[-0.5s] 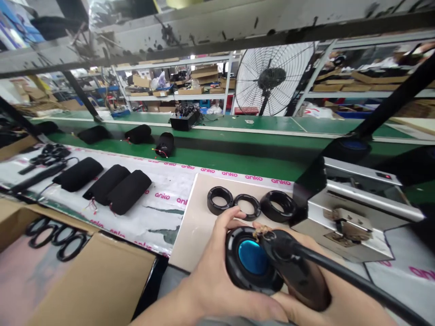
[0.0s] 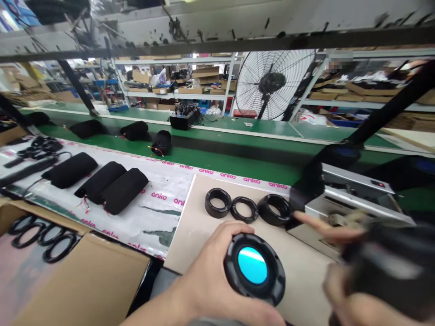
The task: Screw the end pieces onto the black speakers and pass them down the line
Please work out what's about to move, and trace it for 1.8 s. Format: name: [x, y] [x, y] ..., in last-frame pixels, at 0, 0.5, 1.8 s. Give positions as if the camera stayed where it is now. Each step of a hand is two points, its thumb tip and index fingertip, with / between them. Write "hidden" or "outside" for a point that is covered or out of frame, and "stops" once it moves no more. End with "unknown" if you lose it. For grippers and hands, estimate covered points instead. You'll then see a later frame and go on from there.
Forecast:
black cylindrical speaker with blue end: [254, 269] [291, 268] [341, 270]
black electric screwdriver: [412, 263] outside hidden
left hand: outside/[253, 232] outside/[289, 237] outside/[329, 238]

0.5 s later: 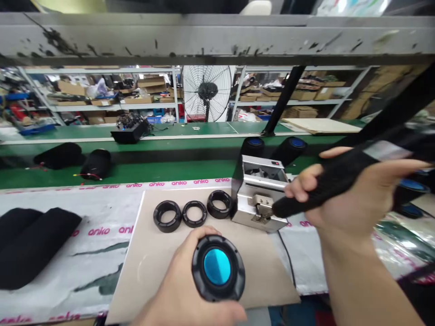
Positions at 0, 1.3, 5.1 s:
black cylindrical speaker with blue end: [217, 269] [248, 254] [244, 255]
left hand: [245, 321]/[218, 236] outside/[245, 225] [280, 304]/[246, 228]

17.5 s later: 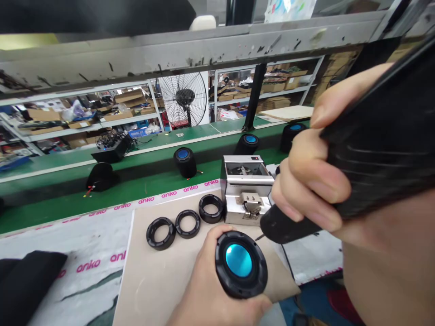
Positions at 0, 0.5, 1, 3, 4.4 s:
black electric screwdriver: [360, 154] [341, 142] hidden hidden hidden
left hand: [269, 307]/[242, 235] [273, 309]/[239, 234] [269, 304]/[235, 229] [272, 295]/[250, 240] [279, 318]/[241, 225]

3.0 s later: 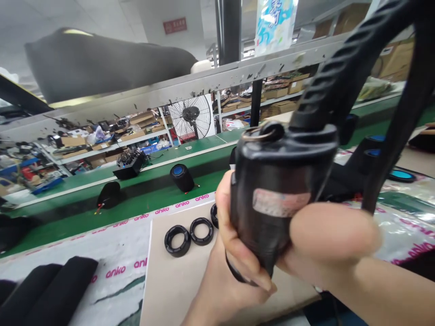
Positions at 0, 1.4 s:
left hand: [280, 286]/[257, 239] [288, 306]/[250, 227]

